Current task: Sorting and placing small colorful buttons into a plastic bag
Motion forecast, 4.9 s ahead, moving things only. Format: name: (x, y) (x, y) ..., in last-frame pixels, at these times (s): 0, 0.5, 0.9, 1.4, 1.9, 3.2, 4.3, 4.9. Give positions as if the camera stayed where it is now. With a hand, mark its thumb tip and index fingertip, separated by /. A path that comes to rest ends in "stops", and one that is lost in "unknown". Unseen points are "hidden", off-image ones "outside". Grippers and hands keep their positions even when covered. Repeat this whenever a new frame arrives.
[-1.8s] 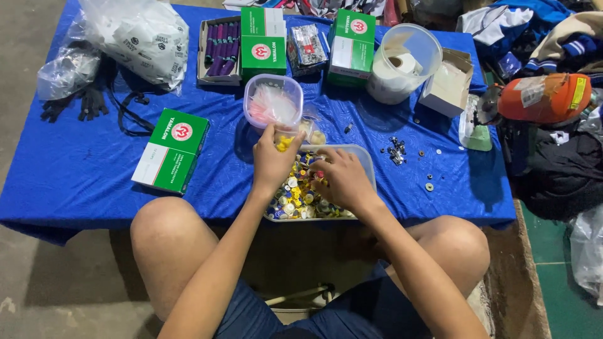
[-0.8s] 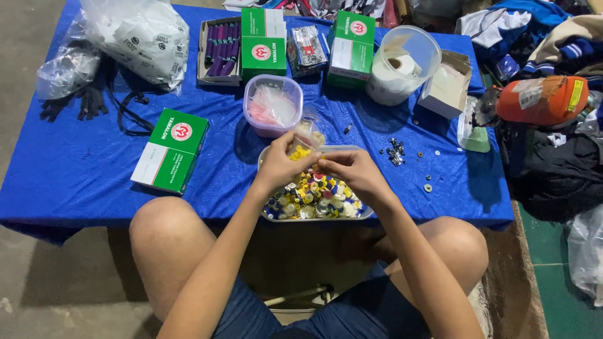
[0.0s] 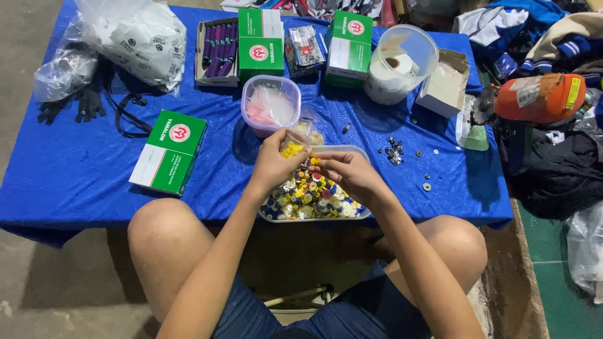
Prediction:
small clear plastic bag of yellow buttons: (294, 146) (296, 150) (296, 152) (307, 162) (309, 158) (281, 135) (284, 138) (290, 145)
left hand: (312, 154)/(305, 139) (315, 161)/(307, 141) (315, 160)/(301, 143) (320, 180)/(313, 157) (316, 173)/(317, 151) (284, 118)/(295, 118) (293, 124)/(300, 125) (308, 148)/(295, 129)
right hand: (319, 163)/(311, 156) (312, 160)/(310, 153) (328, 154)/(318, 148) (328, 160)/(315, 147) (323, 152)/(310, 137) (299, 189)/(294, 186) (303, 185)/(301, 183) (322, 147)/(318, 147)

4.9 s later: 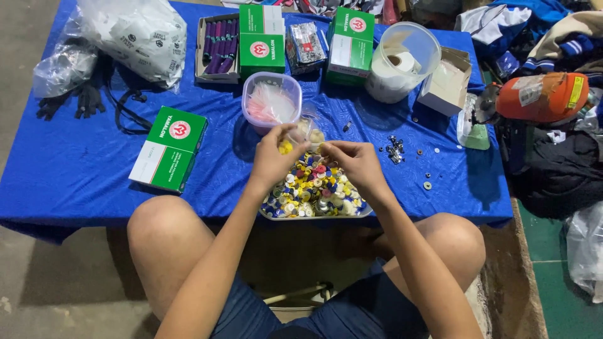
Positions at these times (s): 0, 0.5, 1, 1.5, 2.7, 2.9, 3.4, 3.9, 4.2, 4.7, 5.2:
small clear plastic bag of yellow buttons: (291, 142) (306, 156) (277, 135) (283, 139) (291, 141) (291, 141) (290, 142) (300, 149) (308, 157) (305, 153) (280, 138)
left hand: (310, 146)/(296, 126) (320, 170)/(318, 142) (294, 122)/(289, 121) (300, 127)/(294, 127) (307, 135)/(301, 131) (307, 134)/(301, 129) (308, 134)/(301, 130) (317, 154)/(311, 135) (324, 167)/(325, 141) (321, 162)/(322, 137) (276, 118)/(278, 126)
right hand: (323, 144)/(320, 144) (317, 151)/(315, 149) (307, 176)/(304, 172) (308, 174)/(308, 172) (308, 177)/(302, 170) (308, 179)/(302, 171) (306, 179)/(303, 171) (331, 144)/(338, 139) (324, 148)/(329, 140) (327, 147)/(324, 146) (312, 175)/(312, 170)

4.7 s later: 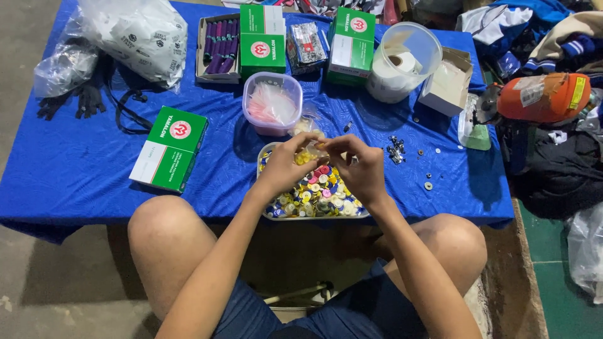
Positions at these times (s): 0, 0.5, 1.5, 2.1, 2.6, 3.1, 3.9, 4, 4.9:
small clear plastic bag of yellow buttons: (305, 153) (279, 139) (278, 136) (303, 148) (299, 148) (305, 149) (296, 148) (290, 144) (278, 139)
left hand: (321, 163)/(322, 138) (275, 118)/(277, 127) (294, 126)/(290, 127) (324, 156)/(322, 135) (320, 152)/(317, 133) (327, 152)/(326, 134) (306, 124)/(306, 127) (288, 117)/(292, 120) (285, 115)/(289, 125)
right hand: (327, 148)/(324, 147) (312, 176)/(312, 171) (286, 201)/(281, 197) (324, 148)/(322, 145) (322, 145)/(321, 142) (330, 141)/(327, 135) (325, 147)/(322, 150) (315, 162)/(314, 159) (302, 189)/(302, 185)

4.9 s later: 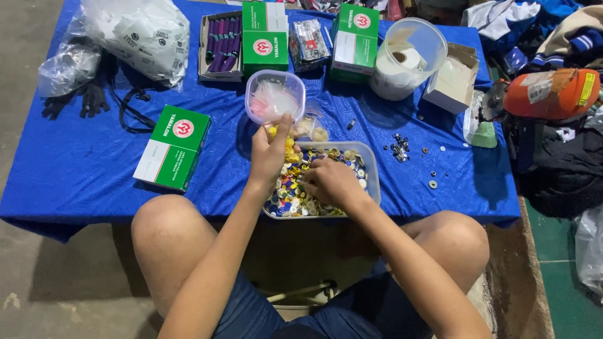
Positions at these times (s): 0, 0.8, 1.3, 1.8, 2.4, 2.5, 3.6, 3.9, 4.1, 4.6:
left hand: (289, 113)/(293, 123) (300, 122)/(288, 118) (303, 124)/(291, 123) (304, 129)/(295, 125) (303, 128)/(293, 123) (304, 128)/(293, 123) (308, 132)/(296, 124) stops
right hand: (306, 188)/(306, 183) (302, 199)/(296, 190) (325, 184)/(328, 180) (309, 187)/(300, 182) (305, 184)/(302, 174) (304, 185)/(302, 173) (310, 178)/(303, 169) (306, 184)/(302, 174) (305, 181)/(301, 175) (303, 176)/(300, 170)

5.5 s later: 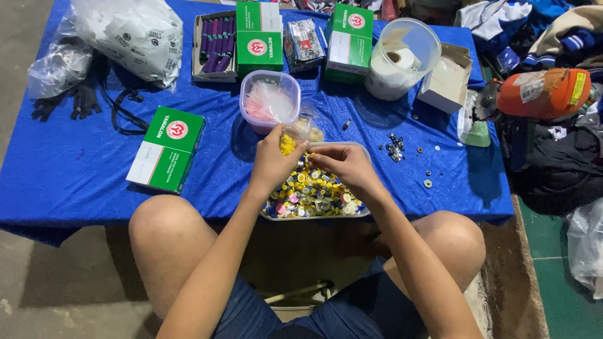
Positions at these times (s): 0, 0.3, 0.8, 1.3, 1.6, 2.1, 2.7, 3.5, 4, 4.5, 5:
small clear plastic bag of yellow buttons: (291, 140) (295, 144) (305, 152) (306, 155) (304, 152) (290, 136) (294, 140) (295, 142) (296, 144) stops
yellow button: (312, 155) (319, 148) (320, 143) (316, 145) hidden hidden hidden hidden hidden hidden hidden
left hand: (309, 143)/(299, 134) (311, 148)/(298, 134) (315, 165)/(309, 150) (315, 170)/(312, 150) (313, 165)/(313, 145) (311, 135)/(298, 130) (313, 140)/(298, 135) (313, 142)/(300, 134) (314, 146)/(300, 137) (317, 155)/(309, 142) (316, 154)/(307, 138)
right hand: (312, 156)/(310, 148) (321, 146)/(316, 141) (322, 148)/(317, 133) (315, 148)/(313, 140) (321, 150)/(310, 141) (313, 185)/(308, 182) (315, 193)/(309, 192) (320, 189)/(320, 188) (310, 176)/(310, 173) (325, 151)/(320, 144) (322, 151)/(317, 145)

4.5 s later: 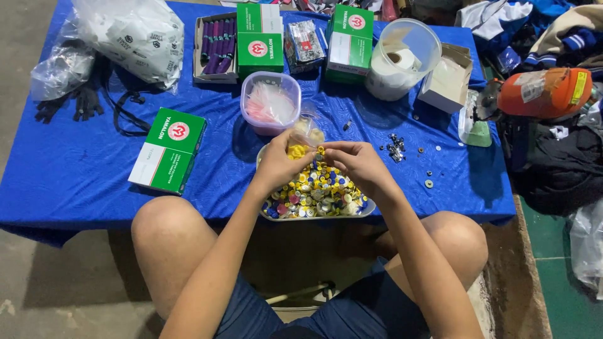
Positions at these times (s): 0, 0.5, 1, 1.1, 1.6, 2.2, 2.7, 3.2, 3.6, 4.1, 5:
small clear plastic bag of yellow buttons: (300, 147) (299, 145) (308, 151) (309, 157) (308, 161) (310, 159) (291, 142) (285, 138) (290, 141) (295, 149) (294, 148)
left hand: (317, 155)/(309, 142) (316, 154)/(307, 138) (318, 165)/(312, 148) (318, 170)/(314, 152) (314, 171)/(313, 152) (312, 172)/(316, 152) (312, 140)/(302, 137) (302, 134)/(295, 132) (308, 136)/(300, 135) (313, 152)/(308, 144) (312, 149)/(310, 141)
right hand: (325, 151)/(320, 144) (322, 151)/(317, 145) (325, 148)/(322, 136) (322, 152)/(317, 141) (320, 160)/(310, 149) (326, 163)/(310, 147) (325, 163)/(316, 153) (318, 184)/(316, 178) (318, 183)/(319, 180) (314, 155)/(311, 147) (313, 152)/(311, 146)

